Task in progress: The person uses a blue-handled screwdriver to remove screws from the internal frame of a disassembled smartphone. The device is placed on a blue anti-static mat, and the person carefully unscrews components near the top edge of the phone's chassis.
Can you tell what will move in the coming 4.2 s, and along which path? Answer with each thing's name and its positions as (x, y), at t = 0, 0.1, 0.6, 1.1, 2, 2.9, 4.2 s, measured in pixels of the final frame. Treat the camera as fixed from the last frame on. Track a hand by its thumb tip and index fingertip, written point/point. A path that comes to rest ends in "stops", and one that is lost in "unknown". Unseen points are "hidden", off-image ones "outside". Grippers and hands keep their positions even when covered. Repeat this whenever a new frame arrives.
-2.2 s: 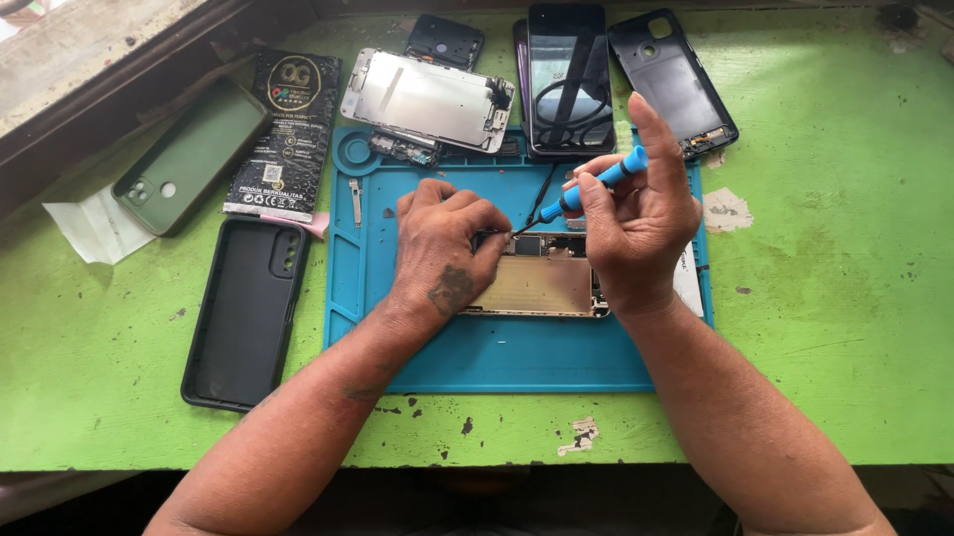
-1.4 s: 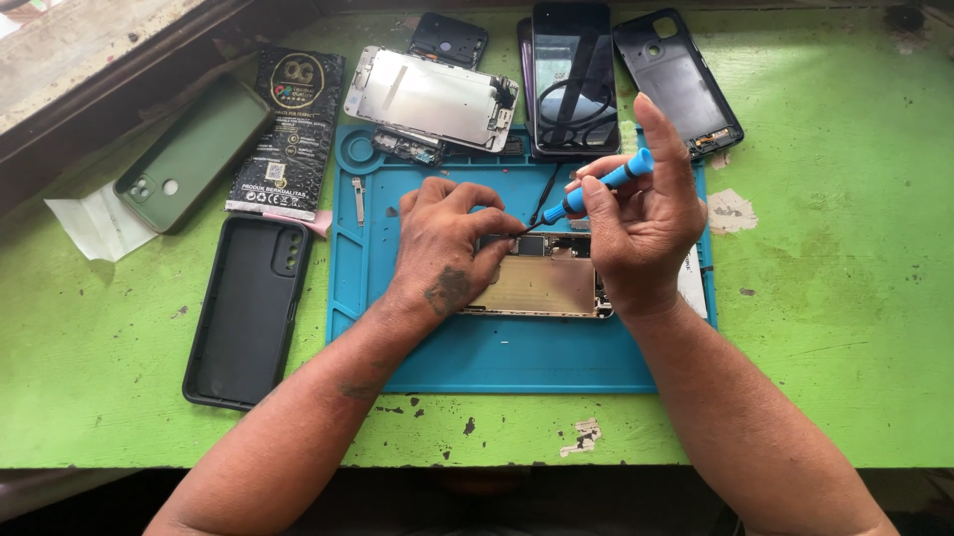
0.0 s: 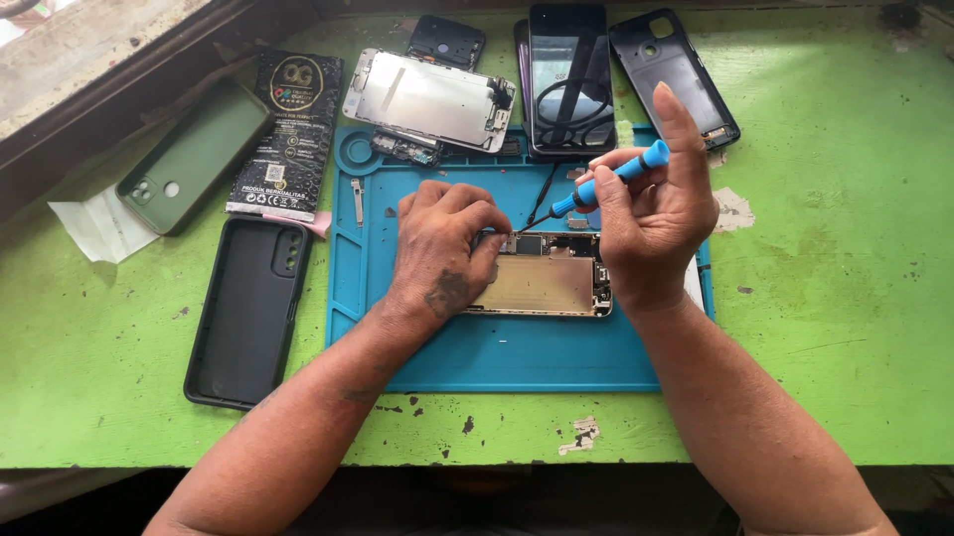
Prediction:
right hand: (602, 166)/(659, 96) (601, 164)/(660, 91) (607, 158)/(666, 85) (611, 156)/(671, 84) (620, 158)/(692, 85) (609, 163)/(678, 91) (579, 183)/(628, 118)

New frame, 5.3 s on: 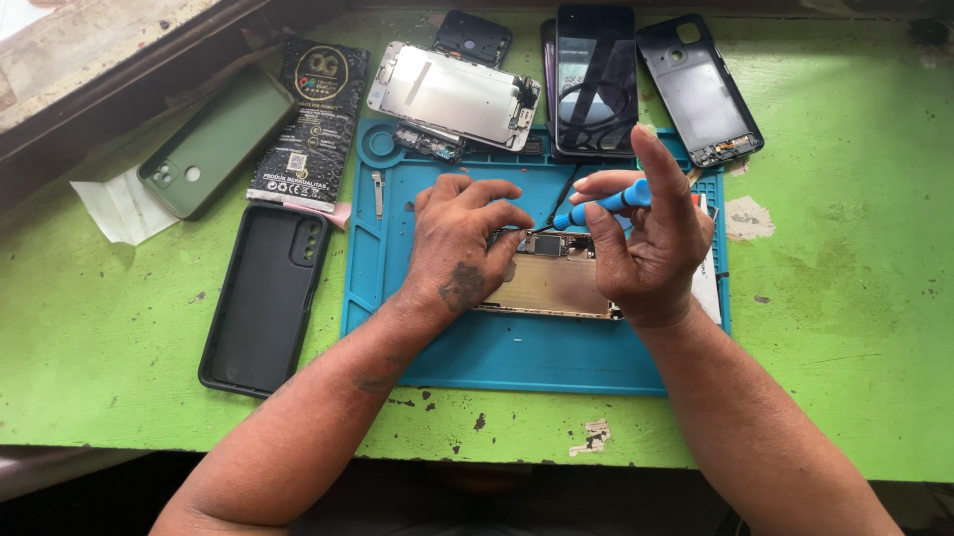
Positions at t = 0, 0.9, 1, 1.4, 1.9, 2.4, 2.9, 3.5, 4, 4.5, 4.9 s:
blue-handled screwdriver: (595, 210) (593, 210) (593, 210) (593, 209) (593, 209) (592, 211) (590, 210) (588, 212) (590, 210) (605, 208) (647, 184)
left hand: (518, 233)/(527, 227) (512, 230)/(522, 223) (513, 229)/(523, 223) (513, 229)/(523, 223) (512, 230)/(522, 224) (513, 231)/(522, 225) (523, 234)/(523, 233) (525, 235)/(524, 230) (527, 234)/(527, 223) (508, 229)/(522, 216) (519, 299)/(531, 185)
right hand: (591, 200)/(639, 136) (591, 199)/(642, 134) (591, 201)/(639, 135) (591, 199)/(641, 135) (590, 199)/(640, 136) (590, 201)/(638, 135) (588, 199)/(633, 139) (584, 201)/(628, 141) (586, 201)/(630, 137) (604, 197)/(668, 131) (659, 165)/(759, 94)

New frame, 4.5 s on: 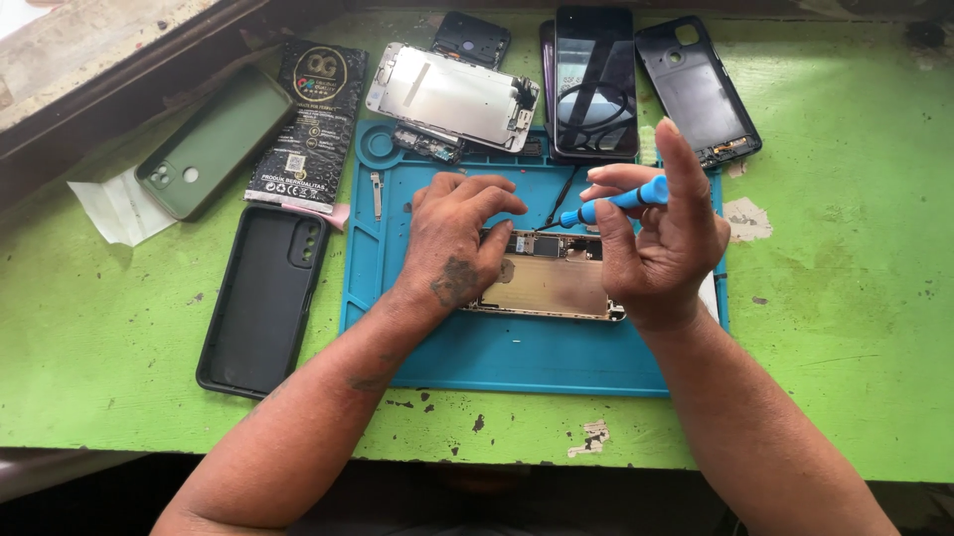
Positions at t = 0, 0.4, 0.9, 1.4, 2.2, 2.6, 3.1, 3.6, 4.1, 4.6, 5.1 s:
blue-handled screwdriver: (604, 208) (645, 184) (632, 189) (589, 214) (574, 218) (578, 218) (583, 214) (581, 215) (596, 210) (628, 192) (650, 176)
left hand: (507, 229)/(520, 216) (518, 299)/(529, 185) (511, 282)/(526, 186) (491, 234)/(509, 203) (508, 235)/(514, 225) (515, 247)/(521, 238) (513, 248)/(519, 240) (514, 249)/(516, 243) (508, 240)/(518, 224) (515, 305)/(517, 214) (516, 296)/(512, 230)
right hand: (602, 197)/(666, 131) (657, 165)/(758, 95) (643, 169)/(731, 95) (587, 202)/(643, 138) (573, 208)/(618, 146) (572, 208)/(617, 146) (583, 204)/(634, 140) (583, 204)/(629, 141) (595, 197)/(664, 132) (635, 178)/(724, 107) (668, 155)/(779, 84)

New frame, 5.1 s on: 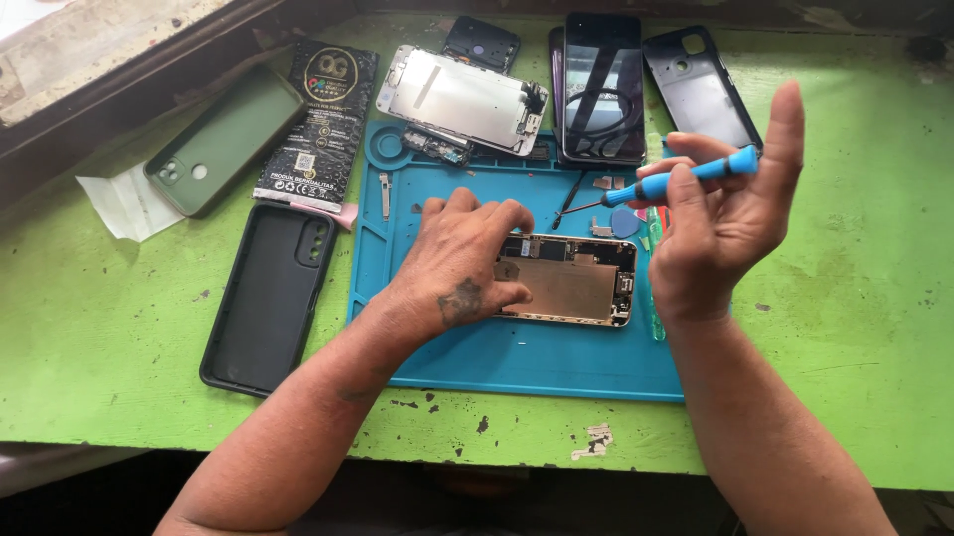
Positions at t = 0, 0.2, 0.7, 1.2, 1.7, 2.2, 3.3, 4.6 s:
blue-handled screwdriver: (662, 183) (679, 173) (691, 168) (678, 171) (661, 186) stops
opened gold smartphone chassis: (547, 278) (548, 278) (571, 281) (581, 357) (573, 361) (548, 387) (541, 393) (553, 377)
left hand: (524, 299)/(522, 233) (519, 268)/(529, 221) (541, 264)/(550, 237) (553, 327)/(569, 300) (549, 312)/(564, 296) (534, 320)/(556, 298) (530, 323)/(555, 303) (532, 316)/(557, 301)
right hand: (679, 163)/(790, 96) (702, 155)/(819, 84) (715, 153)/(833, 80) (699, 151)/(807, 76) (682, 164)/(766, 79) (678, 164)/(759, 83) (674, 165)/(750, 87) (681, 166)/(764, 85)

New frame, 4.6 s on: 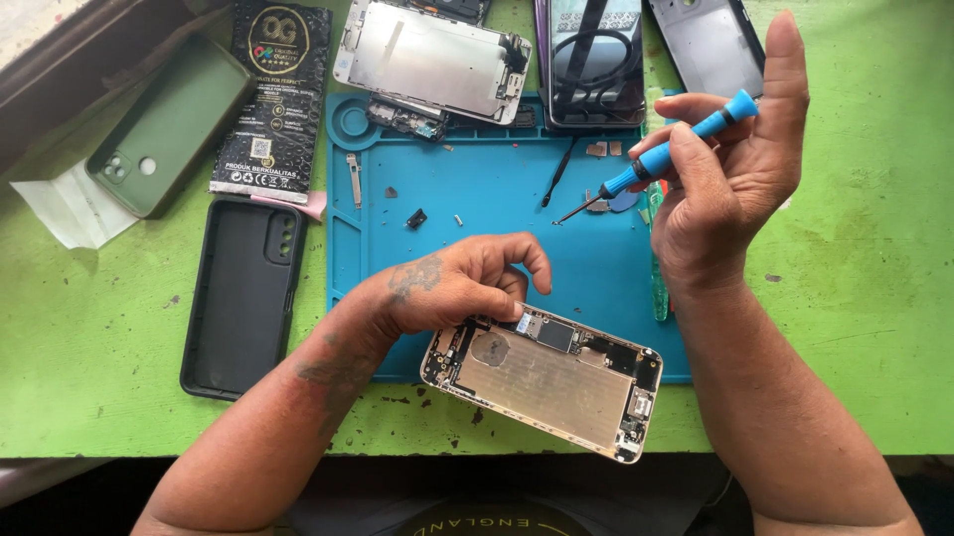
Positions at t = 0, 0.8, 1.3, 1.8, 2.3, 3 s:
opened gold smartphone chassis: (543, 378) (550, 355) (554, 345) (548, 318) (548, 306) (546, 293)
left hand: (519, 311)/(546, 293) (523, 303)/(548, 289) (522, 291)/(544, 279) (516, 280)/(534, 259) (511, 275)/(529, 248) (507, 267)/(523, 239)
right hand: (682, 133)/(784, 30) (680, 132)/(779, 29) (682, 132)/(787, 26) (690, 134)/(804, 24) (689, 138)/(803, 29) (678, 145)/(786, 42)

